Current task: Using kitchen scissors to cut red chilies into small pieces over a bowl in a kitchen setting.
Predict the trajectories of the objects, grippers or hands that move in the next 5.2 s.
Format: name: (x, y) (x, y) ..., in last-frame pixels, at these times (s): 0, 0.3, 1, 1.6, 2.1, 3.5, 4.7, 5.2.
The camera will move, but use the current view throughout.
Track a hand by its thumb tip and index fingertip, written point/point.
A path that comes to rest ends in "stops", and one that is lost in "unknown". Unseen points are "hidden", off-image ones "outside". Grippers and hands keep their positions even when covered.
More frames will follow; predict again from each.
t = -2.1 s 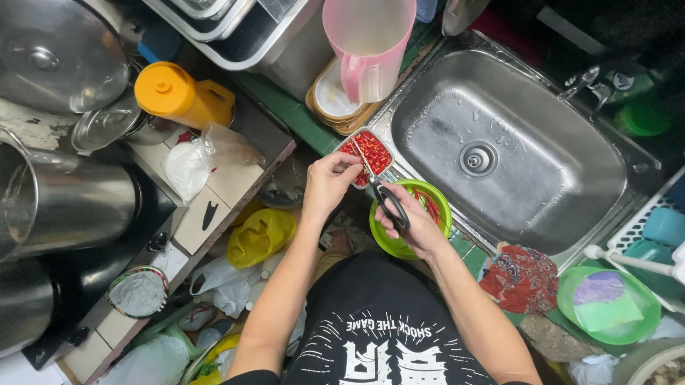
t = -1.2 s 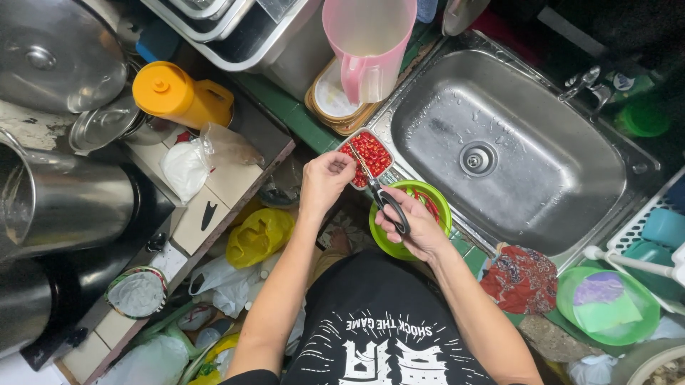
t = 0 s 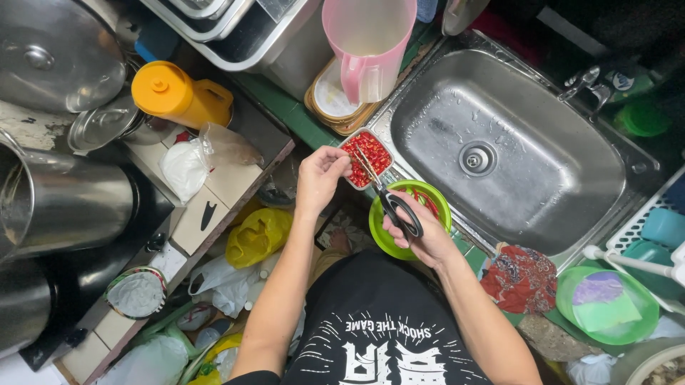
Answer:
black-handled kitchen scissors: (384, 197) (386, 197) (390, 197) (428, 197) (433, 211) (495, 227) (485, 230) (467, 228)
handful of red chilies: hidden hidden hidden (398, 209) (398, 209) (398, 209) (421, 206) (410, 199)
left hand: (346, 159)/(348, 155) (348, 156)/(348, 152) (350, 156)/(351, 152) (299, 213)/(298, 210) (276, 200)/(273, 191) (396, 206)/(396, 201) (418, 210)/(417, 203) (409, 200)/(408, 194)
right hand: (397, 209)/(385, 192) (400, 211)/(387, 193) (411, 212)/(402, 214) (449, 208)/(429, 210) (449, 230)/(432, 218) (509, 246)/(495, 248) (499, 248)/(493, 253) (483, 249)/(474, 247)

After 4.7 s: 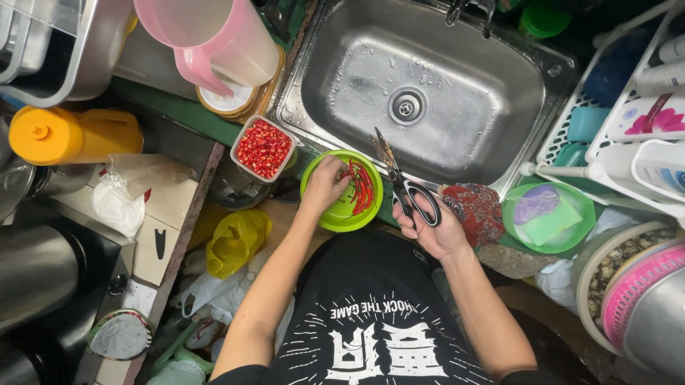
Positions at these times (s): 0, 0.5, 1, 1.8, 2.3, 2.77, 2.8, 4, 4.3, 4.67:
black-handled kitchen scissors: (399, 184) (384, 186) (373, 203) (279, 187) (281, 178) stops
handful of red chilies: (349, 173) (334, 170) (329, 171) (238, 176) (228, 173) (234, 167) (234, 167) (237, 165) (242, 168) (237, 163)
left hand: (348, 178)/(345, 172) (333, 172)/(331, 165) (329, 175)/(330, 164) (240, 170)/(238, 158) (239, 169)/(230, 160) (240, 167)/(236, 158) (239, 167)/(236, 158) (239, 165)/(238, 159) (245, 168)/(244, 162) (241, 161)/(240, 155)
right hand: (416, 197)/(412, 204) (403, 203)/(396, 203) (380, 215)/(374, 197) (287, 207)/(284, 182) (283, 195)/(284, 171) (284, 195)/(282, 175) (284, 196)/(281, 175) (281, 200)/(278, 179) (286, 186)/(281, 172) (290, 187)/(283, 177)

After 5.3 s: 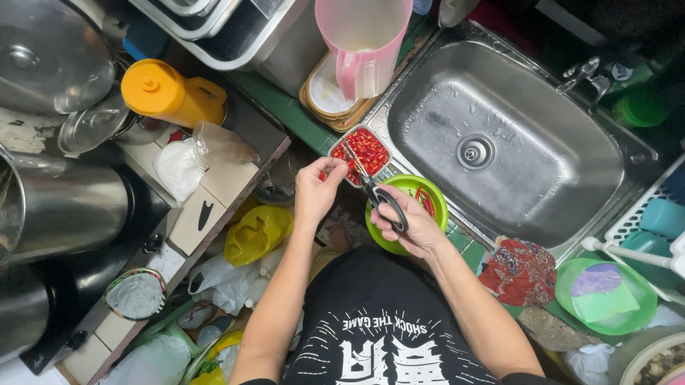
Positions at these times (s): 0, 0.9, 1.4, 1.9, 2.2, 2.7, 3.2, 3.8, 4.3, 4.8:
black-handled kitchen scissors: (371, 189) (375, 193) (375, 193) (374, 195) (376, 191) (374, 190) (380, 189) (386, 189) (373, 204) (371, 194)
handful of red chilies: (341, 167) (344, 166) (343, 168) (343, 168) (342, 165) (342, 166) (342, 163) (314, 175) (327, 159) (336, 167)
left hand: (346, 167)/(347, 164) (348, 163)/(347, 161) (344, 163)/(346, 163) (347, 168)/(349, 164) (346, 164)/(346, 160) (351, 162)/(352, 160) (354, 162)/(350, 161) (306, 153)/(320, 151) (311, 145)/(323, 139) (333, 168)/(333, 163)
right hand: (380, 207)/(370, 187) (387, 205)/(373, 190) (384, 207)/(371, 191) (376, 214)/(372, 191) (385, 207)/(373, 191) (382, 206)/(368, 189) (387, 207)/(380, 188) (395, 209)/(385, 189) (391, 220)/(377, 206) (378, 214)/(371, 196)

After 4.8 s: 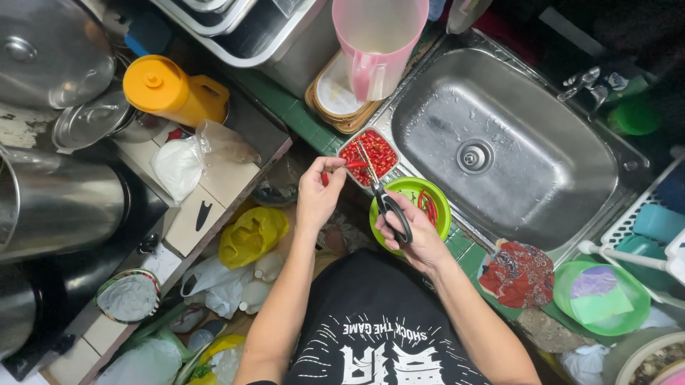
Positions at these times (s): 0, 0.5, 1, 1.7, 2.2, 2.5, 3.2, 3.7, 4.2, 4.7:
handful of red chilies: (345, 167) (343, 167) (346, 167) (349, 172) (352, 171) (351, 167) (353, 166) (353, 166) (357, 173) (321, 175)
left hand: (342, 168)/(342, 162) (343, 168)/(343, 167) (347, 167)/(347, 166) (356, 170)/(356, 168) (359, 169)/(359, 168) (357, 166)/(357, 165) (360, 167)/(360, 168) (357, 165)/(358, 165) (364, 171)/(364, 172) (338, 171)/(339, 170)
right hand: (388, 214)/(379, 196) (391, 208)/(380, 191) (398, 204)/(382, 204) (398, 205)/(379, 203) (396, 203)/(388, 207) (389, 214)/(380, 195) (390, 211)/(380, 192) (393, 210)/(383, 194) (397, 206)/(384, 192) (397, 217)/(385, 201)

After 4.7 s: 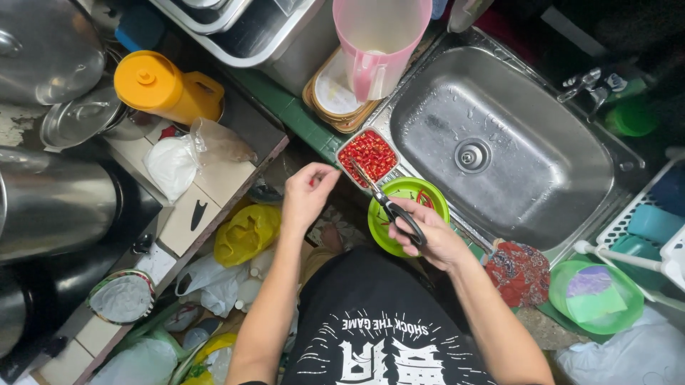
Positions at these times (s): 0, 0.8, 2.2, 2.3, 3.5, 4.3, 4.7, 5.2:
black-handled kitchen scissors: (384, 201) (417, 188) (387, 199) (389, 198) (381, 199) stops
handful of red chilies: (319, 178) hidden (358, 175) stops
left hand: (336, 174)/(337, 172) (261, 204)/(255, 193) (352, 179)/(356, 170) (352, 179)/(356, 171) (357, 175)/(357, 176) stops
right hand: (396, 220)/(384, 204) (434, 212)/(423, 189) (401, 219)/(388, 202) (404, 215)/(390, 206) (390, 221)/(379, 203) (390, 220)/(380, 202) (394, 211)/(383, 198) (391, 217)/(381, 196)

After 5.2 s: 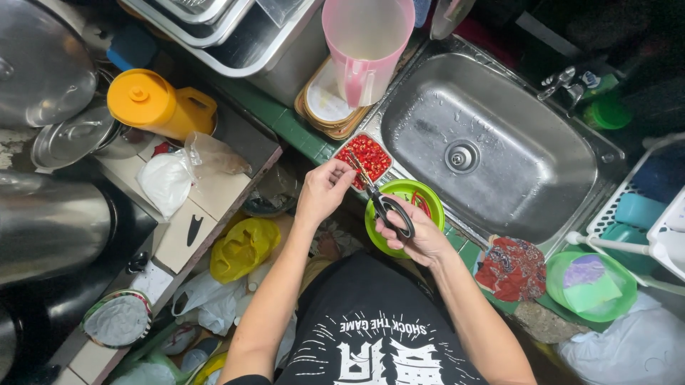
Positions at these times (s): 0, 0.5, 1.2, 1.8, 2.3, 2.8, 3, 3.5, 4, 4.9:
black-handled kitchen scissors: (377, 197) (377, 198) (377, 197) (403, 200) (422, 191) (449, 213) (463, 225) (480, 230) (472, 225) (458, 224)
left hand: (351, 173)/(352, 174) (348, 173)/(351, 174) (356, 175)/(356, 176) (290, 216)/(289, 213) (252, 219)/(250, 205) (385, 234)/(393, 228) (401, 217)/(406, 217) (409, 206)/(406, 205) (400, 232)/(398, 225) (399, 222)/(395, 215)
right hand: (387, 214)/(376, 196) (390, 210)/(377, 197) (389, 214)/(377, 197) (414, 206)/(401, 197) (437, 209)/(425, 186) (467, 236)/(449, 207) (480, 249)/(462, 219) (498, 249)/(477, 222) (489, 244)/(467, 219) (476, 247)/(455, 219)

